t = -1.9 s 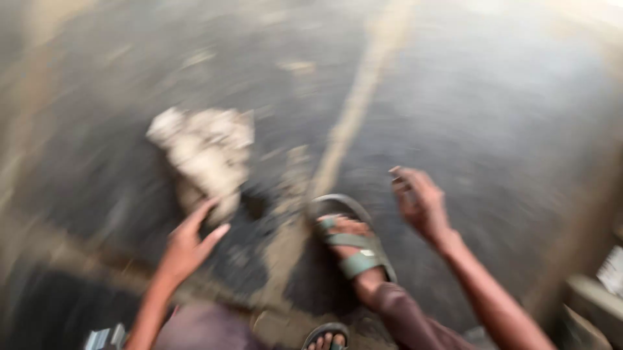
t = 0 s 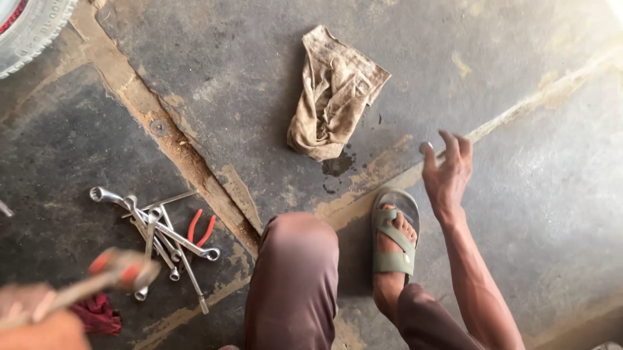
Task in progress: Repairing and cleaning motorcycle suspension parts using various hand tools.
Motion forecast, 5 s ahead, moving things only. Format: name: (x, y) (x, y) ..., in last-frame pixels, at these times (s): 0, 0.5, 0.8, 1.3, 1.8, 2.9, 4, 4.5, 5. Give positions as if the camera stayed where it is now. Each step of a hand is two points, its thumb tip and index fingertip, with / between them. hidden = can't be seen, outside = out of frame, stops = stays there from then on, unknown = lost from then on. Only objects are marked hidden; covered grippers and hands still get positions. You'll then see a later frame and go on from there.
beige cloth rag: (333, 95) (419, 134) (395, 137) (394, 142) (411, 175) (384, 176) (411, 188) (409, 166) (384, 171)
red-headed hammer with steel handle: (73, 292) (251, 108) (305, 105) (356, 138) (336, 126) (331, 127) (348, 138) (349, 134) (350, 125)
small round metal washer: (425, 148) (449, 159) (471, 170) stops
left hand: (11, 330)/(7, 335) (216, 35)/(242, 89) (296, 39)/(315, 82) (359, 74)/(351, 120) (335, 58)/(341, 103) (320, 65)/(331, 110) (337, 64)/(335, 113) (348, 58)/(346, 105) (369, 63)/(353, 112)
right hand: (426, 147)/(440, 132) (446, 185)/(439, 164) (368, 199)/(367, 196) (421, 140)/(397, 147) (407, 233)/(426, 216) (406, 219)/(444, 193) (401, 197)/(417, 182) (404, 250)/(425, 221) (417, 194)/(422, 181)

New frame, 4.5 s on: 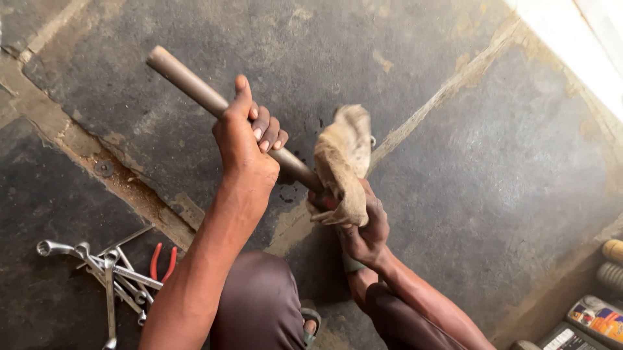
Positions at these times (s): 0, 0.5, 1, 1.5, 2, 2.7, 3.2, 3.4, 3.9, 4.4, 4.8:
beige cloth rag: (344, 160) (330, 172) (347, 187) (320, 171) (308, 149) (326, 173) (330, 169) (336, 129) (355, 161) (355, 177) (360, 183)
red-headed hammer with steel handle: (258, 136) (251, 127) (230, 138) (233, 147) (242, 147) (231, 147) (244, 138) (250, 145) (247, 155) (293, 147) (296, 160)
left hand: (234, 74)/(246, 113) (248, 73)/(250, 116) (203, 77)/(218, 112) (195, 87)/(215, 118) (214, 80)/(233, 116) (186, 93)/(212, 121) (196, 95)/(232, 122) (195, 93)/(234, 123) (188, 107)/(223, 128) (216, 111)/(238, 114) (203, 85)/(228, 123)
right hand: (341, 226)/(349, 194) (345, 177)/(347, 165) (348, 227)/(357, 197) (323, 223)/(317, 194) (324, 157)/(320, 152) (319, 219)/(335, 175) (318, 206)/(324, 196) (350, 147)/(352, 139) (328, 239)/(322, 183) (392, 144)/(360, 141) (354, 191)/(371, 150)

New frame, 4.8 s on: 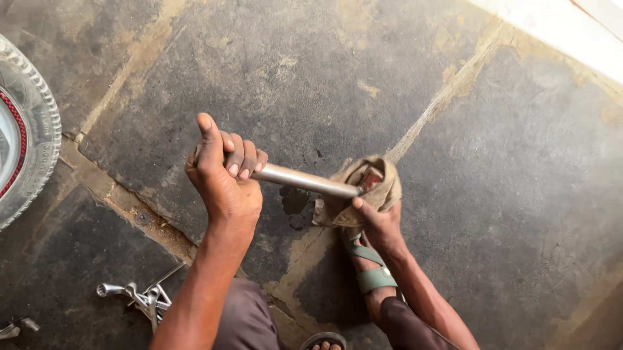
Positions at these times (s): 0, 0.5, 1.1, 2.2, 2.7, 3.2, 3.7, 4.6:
beige cloth rag: (362, 194) (348, 203) (350, 172) (393, 198) (477, 210) (499, 215) stops
red-headed hammer with steel handle: (292, 178) (296, 195) (371, 155) (367, 227) (397, 229) (390, 226) (423, 194) (411, 187)
left hand: (196, 120)/(222, 151) (281, 118)/(276, 153) (337, 220)/(313, 185) (338, 228)/(332, 201) (357, 235)/(354, 214) (368, 221)/(355, 204) (327, 164)/(312, 147) (314, 153)/(306, 139)
right hand: (355, 203)/(374, 161) (315, 255)/(306, 234) (339, 191)/(341, 177) (355, 235)/(344, 206) (455, 224)/(447, 218) (387, 246)/(390, 209) (415, 174)/(409, 180) (404, 174)/(409, 190)

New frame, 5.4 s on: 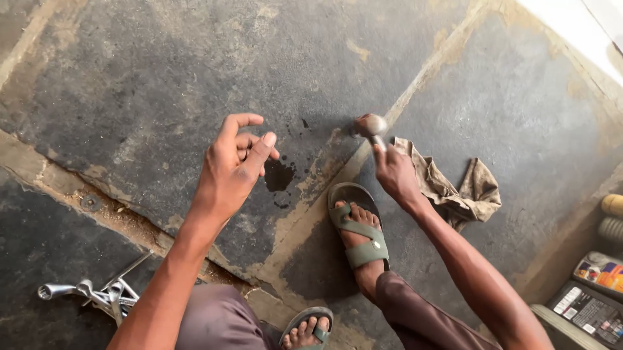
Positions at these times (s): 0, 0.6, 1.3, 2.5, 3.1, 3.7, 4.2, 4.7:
red-headed hammer with steel handle: (387, 163) (389, 162) (386, 162) (376, 192) (369, 196) (394, 189) stops
small round metal washer: hidden hidden hidden (51, 341) (50, 338) (212, 202) (333, 179) (428, 176)
left hand: (272, 137)/(261, 122) (274, 139)/(259, 122) (286, 137)/(271, 119) (54, 339)/(35, 341) (52, 343)/(29, 346) (176, 222)/(190, 217) (353, 206)/(349, 197) (493, 187)/(473, 200)
right hand: (381, 148)/(385, 161) (378, 147)/(386, 165) (375, 147)/(383, 162) (355, 196)/(368, 196) (347, 200)/(359, 194) (345, 245)/(348, 234) (386, 250)/(393, 236) (475, 213)/(484, 199)

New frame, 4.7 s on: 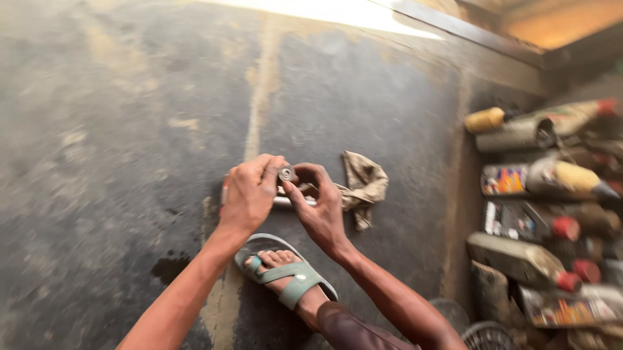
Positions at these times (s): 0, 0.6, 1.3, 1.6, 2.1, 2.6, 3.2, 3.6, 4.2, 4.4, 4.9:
beige cloth rag: (360, 187) (360, 187) (360, 187) (335, 179) (244, 229) (21, 334) (194, 257) (174, 320) outside outside outside
red-headed hammer with steel handle: (287, 199) (287, 199) (287, 199) (287, 199) (287, 199) (279, 209) (231, 256) (211, 311) outside outside outside
small round metal washer: (286, 174) (417, 131) hidden hidden hidden hidden hidden hidden hidden hidden hidden
left hand: (283, 158)/(285, 175) (303, 186)/(304, 182) (200, 198)/(192, 192) (195, 232)/(186, 223) (252, 256)/(238, 205) outside (172, 258)/(148, 271) outside/(132, 342) outside outside outside
right hand: (287, 184)/(293, 170) (420, 130)/(405, 137) (496, 132)/(489, 134) (364, 187)/(366, 164) (254, 256)/(239, 236) (295, 222)/(296, 211) (253, 263)/(245, 247) (232, 303)/(216, 296) outside outside outside

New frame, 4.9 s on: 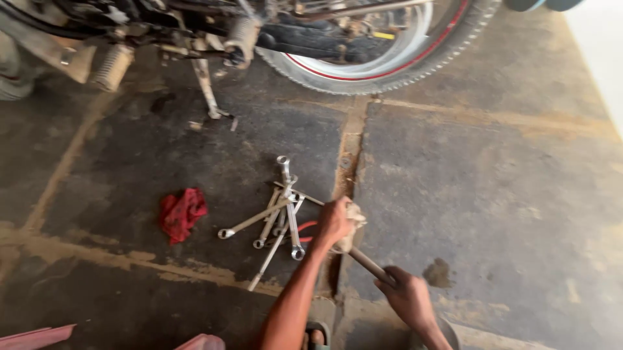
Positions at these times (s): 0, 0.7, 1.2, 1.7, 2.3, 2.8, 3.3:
beige cloth rag: (349, 224) (337, 216) (350, 233) (342, 243) (335, 253) (359, 244) (331, 257)
red-headed hammer with steel handle: (368, 262) (372, 251) (372, 261) (374, 260) (359, 283) (373, 281) (363, 280)
left hand: (354, 216)/(349, 203) (333, 210)/(337, 212) (357, 223)/(343, 208) (340, 222)/(348, 222) (363, 248)/(355, 232) (374, 241)/(364, 228) (348, 234)/(345, 248)
right hand: (376, 279)/(381, 269) (377, 276)/(386, 269) (378, 283)/(390, 271) (382, 288)/(395, 275) (374, 307)/(378, 290) (379, 297)/(389, 286) (375, 302)/(384, 290)

